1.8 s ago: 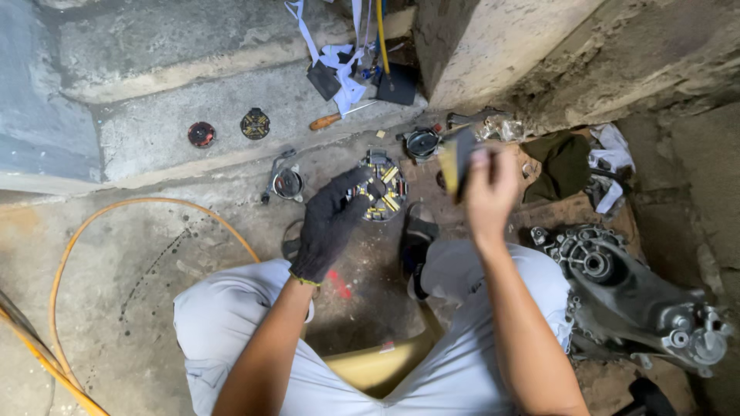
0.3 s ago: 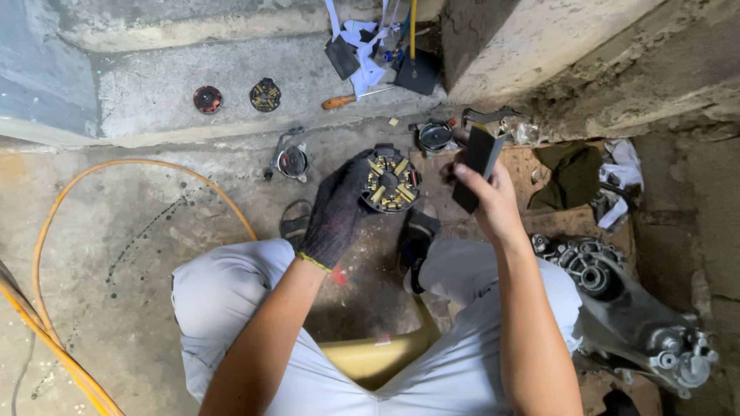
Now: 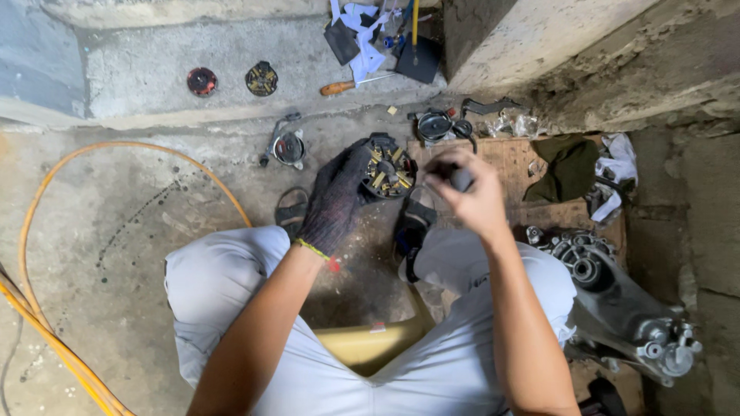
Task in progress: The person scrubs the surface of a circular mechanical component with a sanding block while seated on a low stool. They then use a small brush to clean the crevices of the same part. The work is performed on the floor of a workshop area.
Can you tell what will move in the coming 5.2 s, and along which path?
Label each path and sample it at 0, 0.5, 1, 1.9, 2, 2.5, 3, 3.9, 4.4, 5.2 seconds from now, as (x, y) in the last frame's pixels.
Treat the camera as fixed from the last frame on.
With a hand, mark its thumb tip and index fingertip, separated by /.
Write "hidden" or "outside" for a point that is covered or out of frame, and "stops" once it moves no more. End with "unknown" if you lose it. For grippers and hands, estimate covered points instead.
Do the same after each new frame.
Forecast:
round black plate with brass brush holders: (387, 169) (396, 175) (406, 165) (409, 194) (408, 197) (409, 196) (406, 158) (410, 155) (406, 149) (408, 148)
dark gray sanding block with yellow edge: (452, 174) (422, 199) (434, 182) (424, 191) (427, 189) (421, 188) (426, 178) (430, 176) (431, 178) (425, 181)
left hand: (362, 152)/(377, 144) (377, 160)/(390, 152) (394, 181)/(395, 147) (386, 174)/(399, 170) (387, 179)/(401, 173) (387, 179)/(401, 172) (388, 179)/(389, 153) (393, 177)/(390, 155) (387, 171)/(384, 148) (387, 177)/(385, 150)
right hand: (428, 181)/(431, 168) (433, 198)/(420, 177) (440, 192)/(434, 168) (422, 200)/(419, 175) (425, 203)/(421, 174) (433, 190)/(422, 169) (410, 190)/(417, 161) (415, 185)/(416, 160) (418, 187)/(415, 155) (411, 188)/(411, 158)

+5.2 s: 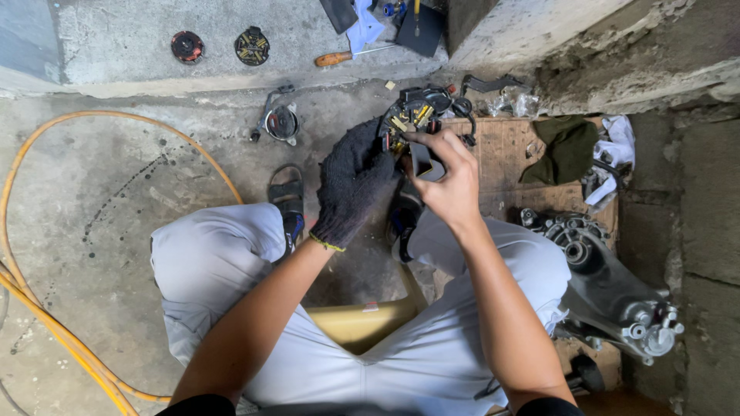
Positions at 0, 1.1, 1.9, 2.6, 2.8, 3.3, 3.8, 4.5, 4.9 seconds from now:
round black plate with brass brush holders: (407, 125) (409, 125) (401, 122) (409, 130) (408, 127) (403, 121) (398, 121) (378, 134) (370, 131)
dark gray sanding block with yellow edge: (424, 161) (432, 153) (426, 162) (426, 154) (428, 154) (425, 154) (424, 156) (394, 148) (389, 151)
left hand: (385, 155)/(383, 127) (391, 154)/(387, 131) (387, 148)/(381, 124) (390, 157)/(385, 131) (390, 156)/(385, 132) (391, 154)/(384, 125) (387, 152)/(380, 126) (363, 155)/(364, 125) (352, 149)/(355, 120)
right hand: (409, 167)/(410, 136) (416, 157)/(422, 134) (416, 166)/(411, 140) (412, 164)/(424, 144) (411, 162)/(424, 143) (411, 158)/(423, 145) (405, 158)/(415, 133) (368, 145)/(372, 135) (372, 150)/(382, 132)

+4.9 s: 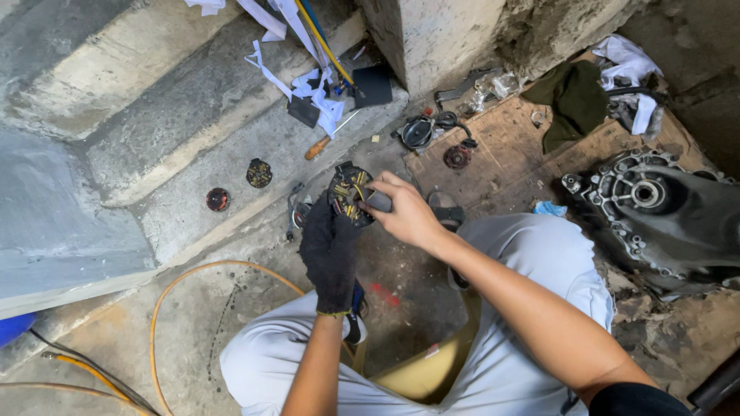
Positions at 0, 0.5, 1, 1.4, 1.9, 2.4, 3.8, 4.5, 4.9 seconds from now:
round black plate with brass brush holders: (350, 194) (359, 199) (364, 187) (363, 192) (363, 191) (375, 191) (361, 203) (364, 204) (347, 203)
dark gray sanding block with yellow edge: (377, 200) (407, 161) (407, 180) (406, 188) (408, 185) (414, 182) (409, 195) (398, 228) (429, 172)
left hand: (343, 216)/(333, 192) (342, 216)/(337, 201) (370, 218)/(343, 197) (360, 215)/(341, 202) (360, 220)/(347, 205) (355, 220)/(363, 192) (357, 216)/(363, 202) (378, 228)/(377, 213) (358, 213)/(360, 201)
right hand: (361, 207)/(364, 188) (384, 171)/(383, 161) (379, 180)/(383, 182) (381, 188)/(382, 190) (383, 185)/(385, 180) (391, 173)/(391, 176) (410, 206)/(394, 177) (395, 230)/(379, 215) (446, 163)/(424, 156)

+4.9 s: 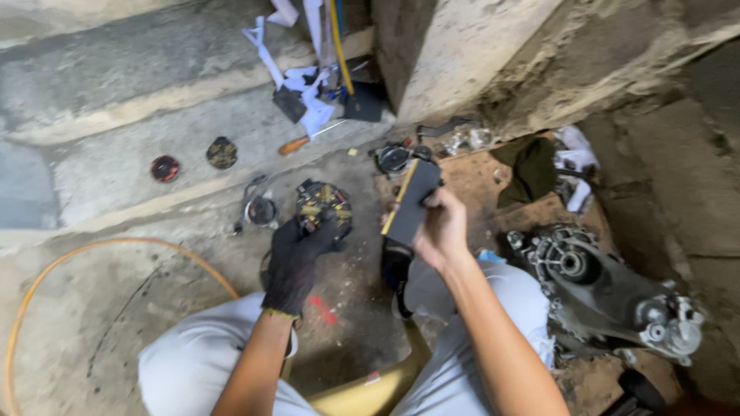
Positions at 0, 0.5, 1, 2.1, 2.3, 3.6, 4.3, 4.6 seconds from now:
round black plate with brass brush holders: (323, 210) (327, 209) (326, 200) (329, 206) (336, 210) (341, 212) stops
dark gray sanding block with yellow edge: (412, 201) (398, 189) (394, 180) (387, 217) (375, 220) (383, 217) (374, 246) (380, 244)
left hand: (332, 223)/(336, 212) (331, 218)/(337, 208) (335, 214)/(338, 200) (346, 227)/(334, 213) (354, 230)/(343, 219) (342, 229)/(347, 212) (350, 233)/(356, 227) (349, 235)/(355, 222)
right hand: (431, 197)/(410, 184) (391, 208)/(392, 176) (399, 194)/(400, 171) (390, 213)/(390, 202) (371, 220)/(387, 216) (380, 211)/(370, 211) (391, 246)/(365, 223) (375, 244)/(364, 225)

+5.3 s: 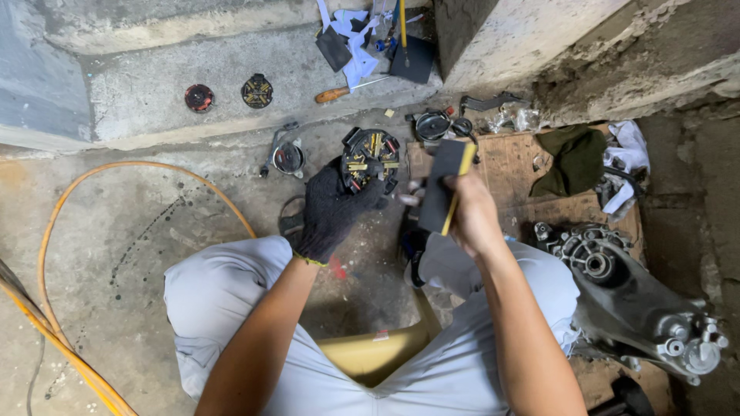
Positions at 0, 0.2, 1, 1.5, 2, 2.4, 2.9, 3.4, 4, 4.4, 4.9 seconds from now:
round black plate with brass brush holders: (370, 161) (374, 163) (365, 160) (365, 161) (360, 159) (356, 159) (358, 160) (355, 161) (347, 165) stops
dark gray sanding block with yellow edge: (446, 185) (421, 174) (386, 177) (388, 178) (383, 182) (388, 183) (391, 184) (387, 183) (374, 186) (374, 186) (377, 191)
left hand: (379, 180)/(378, 162) (383, 184)/(381, 165) (375, 183)/(370, 170) (381, 180)/(369, 170) (375, 179)/(364, 166) (371, 179)/(358, 163) (371, 181)/(359, 168) (370, 179)/(358, 165) (362, 187)/(360, 169) stops
right hand: (451, 180)/(437, 157) (427, 181)/(433, 172) (392, 199)/(390, 178) (399, 196)/(397, 178) (394, 200)/(393, 183) (400, 200)/(399, 183) (402, 202)/(401, 190) (399, 200)/(398, 187) (383, 213)/(377, 188) (385, 211)/(383, 196) (388, 209)/(389, 194)

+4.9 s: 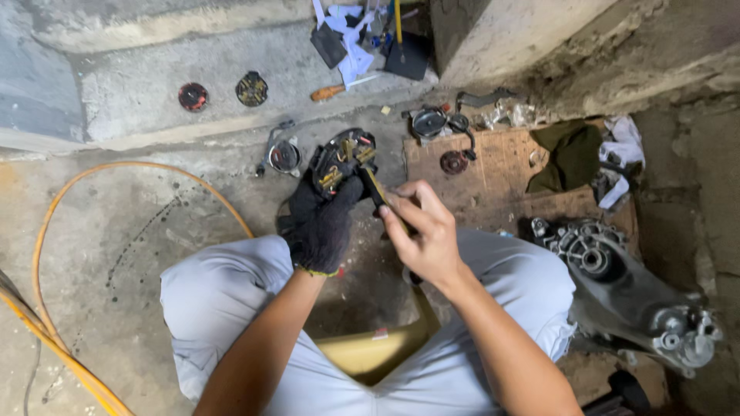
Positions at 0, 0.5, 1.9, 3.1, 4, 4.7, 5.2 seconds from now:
round black plate with brass brush holders: (343, 162) (356, 160) (370, 166) (365, 175) (364, 174) (363, 177) (367, 179)
dark gray sanding block with yellow edge: (375, 190) (389, 184) (444, 158) (427, 155) (423, 156) (420, 157) (426, 156)
left hand: (360, 182)/(356, 164) (371, 179)/(360, 167) (354, 175)/(370, 165) (367, 198)/(372, 170) (374, 203)/(375, 183) (368, 199)/(369, 181) (377, 202)/(377, 174)
right hand: (385, 207)/(386, 192) (399, 200)/(400, 187) (425, 167)/(429, 154) (398, 179)/(410, 164) (395, 181)/(405, 161) stops

